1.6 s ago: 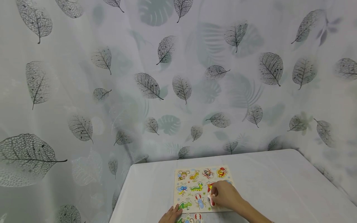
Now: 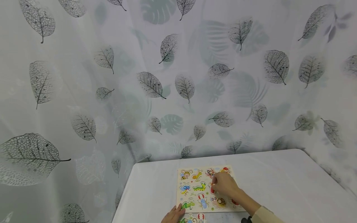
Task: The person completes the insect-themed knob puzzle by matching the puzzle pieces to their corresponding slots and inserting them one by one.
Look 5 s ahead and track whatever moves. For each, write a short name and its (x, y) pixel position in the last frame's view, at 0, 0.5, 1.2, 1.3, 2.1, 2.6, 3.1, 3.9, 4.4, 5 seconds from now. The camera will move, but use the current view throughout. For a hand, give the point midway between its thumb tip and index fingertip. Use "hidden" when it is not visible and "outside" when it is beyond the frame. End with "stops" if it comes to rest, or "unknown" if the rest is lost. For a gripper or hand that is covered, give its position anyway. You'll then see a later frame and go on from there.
yellow ant puzzle piece: hidden hidden hidden hidden hidden hidden outside outside outside (193, 208)
left hand: (190, 220) (189, 220) (189, 219) (189, 219) (189, 219) (189, 219) (191, 219) outside outside (192, 214)
right hand: (216, 187) (215, 186) (215, 188) (215, 188) (233, 197) stops

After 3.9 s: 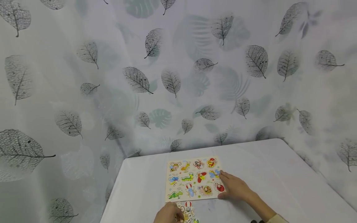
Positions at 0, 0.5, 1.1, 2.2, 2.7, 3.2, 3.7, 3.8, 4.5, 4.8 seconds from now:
yellow ant puzzle piece: (184, 214) (183, 212) (180, 197) (183, 176) (185, 170) (187, 167) stops
left hand: (185, 222) (183, 222) (180, 202) (183, 180) (185, 174) (186, 169) stops

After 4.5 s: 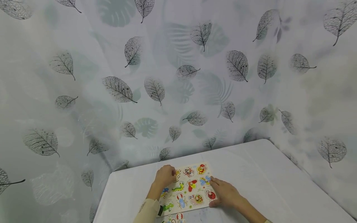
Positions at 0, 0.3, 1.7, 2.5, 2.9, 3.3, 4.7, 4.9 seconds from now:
striped bee puzzle piece: outside outside outside outside outside outside (166, 205) (164, 201)
left hand: (176, 177) (176, 177) (174, 221) outside outside outside (168, 207) (165, 203)

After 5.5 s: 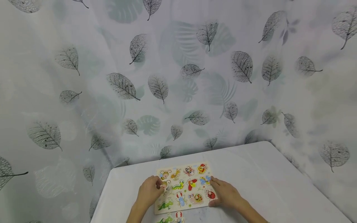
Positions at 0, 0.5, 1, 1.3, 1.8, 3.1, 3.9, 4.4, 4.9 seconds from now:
striped bee puzzle piece: (164, 185) (163, 178) (164, 175) stops
left hand: (163, 188) (163, 182) (163, 179) (165, 178) (165, 177) (166, 175) (163, 192) (170, 220) (167, 220)

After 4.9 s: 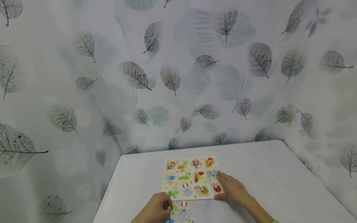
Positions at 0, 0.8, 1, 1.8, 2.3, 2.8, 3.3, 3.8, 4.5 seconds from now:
green grasshopper puzzle piece: (172, 209) (173, 200) (173, 196) (174, 194) (174, 194) (174, 194) (171, 194) stops
left hand: (173, 210) (173, 203) (172, 198) (174, 196) (174, 195) (174, 196) (183, 201) (188, 211) (187, 212)

